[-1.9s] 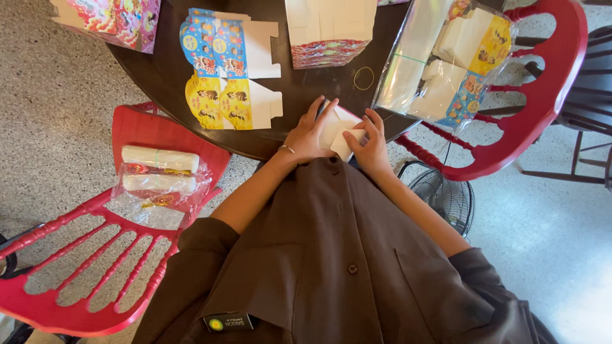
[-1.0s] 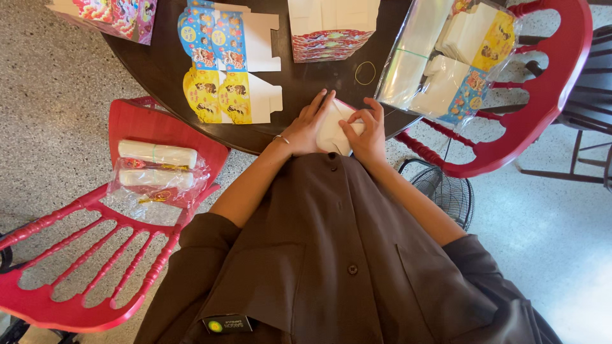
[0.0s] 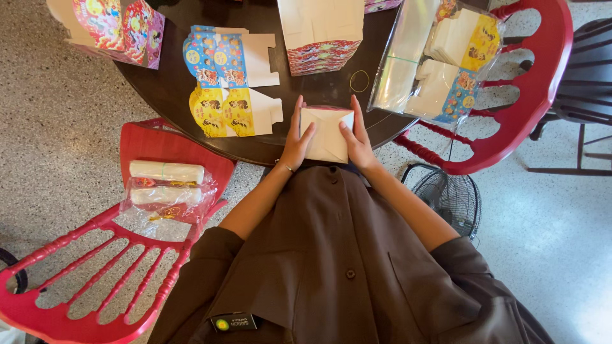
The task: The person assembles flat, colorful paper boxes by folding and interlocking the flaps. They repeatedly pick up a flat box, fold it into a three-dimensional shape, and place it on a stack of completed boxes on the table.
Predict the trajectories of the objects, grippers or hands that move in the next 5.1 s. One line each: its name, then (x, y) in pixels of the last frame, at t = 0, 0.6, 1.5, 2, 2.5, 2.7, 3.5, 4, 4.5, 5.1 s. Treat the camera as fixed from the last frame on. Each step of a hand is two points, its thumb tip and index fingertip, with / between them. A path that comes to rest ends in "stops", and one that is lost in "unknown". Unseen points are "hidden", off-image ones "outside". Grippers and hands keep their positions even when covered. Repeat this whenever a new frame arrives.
colorful cartoon paper box: (326, 133) (321, 137) (318, 143) (319, 144) (332, 38) outside outside outside outside (356, 23)
stack of nested red patterned paper boxes: (321, 33) (321, 33) (321, 33) (321, 33) (321, 33) (321, 33) (321, 33) (321, 33) (321, 33) (345, 37)
left hand: (314, 124)/(299, 98) (307, 127)/(292, 103) (301, 131)/(302, 123) (299, 131)/(297, 121) (252, 85)/(238, 31) (261, 85)/(233, 60) (262, 112)/(232, 88) (298, 62)/(264, 12) (263, 113)/(237, 87) (319, 72)/(302, 26)
right hand: (343, 123)/(354, 96) (337, 131)/(349, 99) (334, 126)/(336, 99) (341, 142)/(342, 116) (381, 72)/(380, 61) (346, 26)/(338, 18) (356, 67)/(348, 65) (337, 16)/outside (345, 99)/(348, 86) (368, 67)/(366, 58)

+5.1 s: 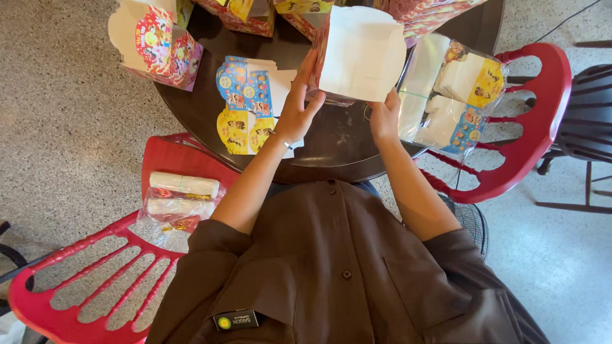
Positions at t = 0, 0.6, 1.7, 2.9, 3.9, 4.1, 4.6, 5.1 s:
colorful cartoon paper box: (360, 54) (340, 40) stops
colorful cartoon paper box: (272, 110) (272, 110) (272, 110) (261, 106) (267, 148) (300, 183) (312, 161) (327, 147)
stack of nested red patterned paper boxes: (350, 65) (338, 60) (338, 54) stops
left hand: (325, 95)/(311, 54) (317, 96)/(304, 66) (287, 143)/(240, 118) (281, 150)/(250, 118) (255, 154)/(236, 123) (283, 208)/(287, 187) (282, 170)/(285, 155) (314, 155)/(305, 122)
right hand: (372, 90)/(370, 82) (375, 79)/(372, 59) (311, 147)/(309, 147) (286, 127)/(285, 126) (318, 149)/(321, 149) (343, 156)/(343, 157) (344, 169)/(342, 153) (348, 146)/(355, 124)

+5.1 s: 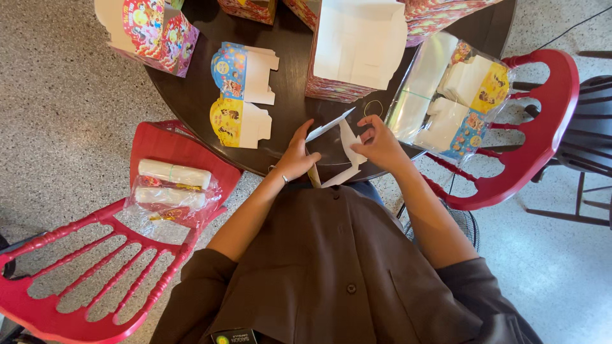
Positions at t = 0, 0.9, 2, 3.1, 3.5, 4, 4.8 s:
colorful cartoon paper box: (334, 148) (333, 155) (330, 152) (328, 144) (324, 145) (320, 145) (323, 140)
left hand: (318, 155)/(312, 120) (320, 146)/(317, 131) (300, 159)/(292, 131) (323, 145)/(317, 106) (319, 146)/(301, 109) (305, 134)/(292, 114) (323, 147)/(294, 113)
right hand: (354, 147)/(362, 125) (343, 160)/(345, 146) (357, 151)/(357, 148) (338, 144)/(353, 148) (345, 146)/(351, 139) (330, 174)/(327, 164) (331, 147)/(342, 142)

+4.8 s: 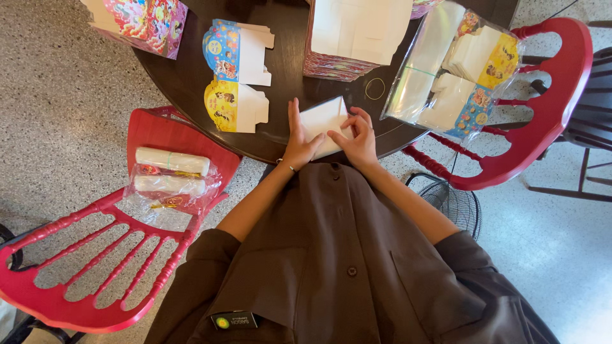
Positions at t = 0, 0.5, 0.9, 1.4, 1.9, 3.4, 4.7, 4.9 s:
colorful cartoon paper box: (323, 127) (323, 128) (334, 130) (332, 142) (324, 142) (293, 137) outside outside
left hand: (323, 135)/(292, 99) (323, 138)/(292, 102) (315, 139)/(300, 122) (327, 116)/(329, 104) (312, 124)/(311, 118) (273, 143)/(256, 132) (364, 56)/outside (373, 51)/outside
right hand: (332, 134)/(343, 129) (324, 134)/(348, 101) (354, 144)/(371, 125) (343, 137)/(356, 122) (344, 143)/(347, 158) (279, 146)/(284, 121) outside (400, 12)/outside

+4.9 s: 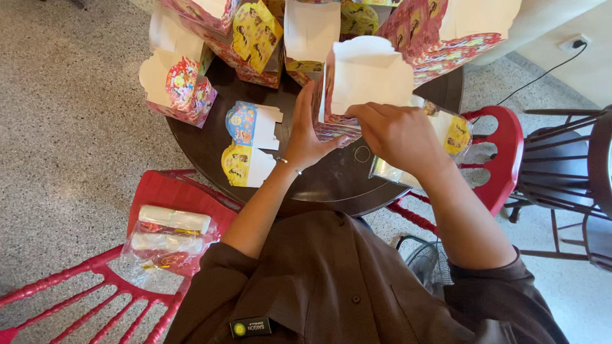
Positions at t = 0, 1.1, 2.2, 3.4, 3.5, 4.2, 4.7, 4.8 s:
colorful cartoon paper box: (369, 78) (356, 72) (354, 79) stops
colorful cartoon paper box: (251, 145) (251, 145) (247, 140) (303, 174) (303, 170) (287, 168) (295, 175) (294, 175)
left hand: (346, 137)/(311, 83) (329, 131)/(300, 90) (242, 173)/(235, 153) (265, 166)/(274, 153) (274, 170)/(275, 155) (297, 188)/(259, 149) (279, 186)/(265, 162) (282, 183)/(266, 159)
right hand: (361, 121)/(355, 114) (348, 126)/(349, 101) (311, 190)/(308, 187) (317, 175)/(323, 160) (316, 177)/(312, 171) (307, 168)/(310, 173) (308, 168)/(302, 160) (310, 169)/(305, 160)

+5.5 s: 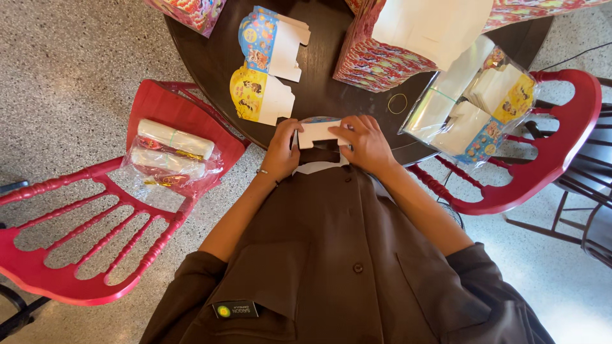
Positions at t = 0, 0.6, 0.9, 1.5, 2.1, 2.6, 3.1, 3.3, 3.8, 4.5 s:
colorful cartoon paper box: (321, 144) (318, 150) (318, 151) (315, 142) (317, 140) (322, 137) (322, 134) (322, 132) (322, 136) (328, 125)
left hand: (293, 146)/(300, 128) (308, 145)/(304, 132) (313, 130)/(314, 125) (304, 134)/(285, 117) (317, 159)/(286, 118) (300, 139)/(288, 117) (311, 136)/(289, 108) (317, 137)/(288, 110) (313, 161)/(294, 124) (318, 136)/(299, 111)
right hand: (342, 146)/(331, 130) (333, 140)/(331, 122) (325, 129)/(327, 124) (339, 149)/(343, 149) (343, 135)/(342, 143) (333, 140)/(349, 144) (335, 143)/(351, 145) (336, 136)/(351, 141) (339, 166)/(338, 156) (334, 134)/(349, 129)

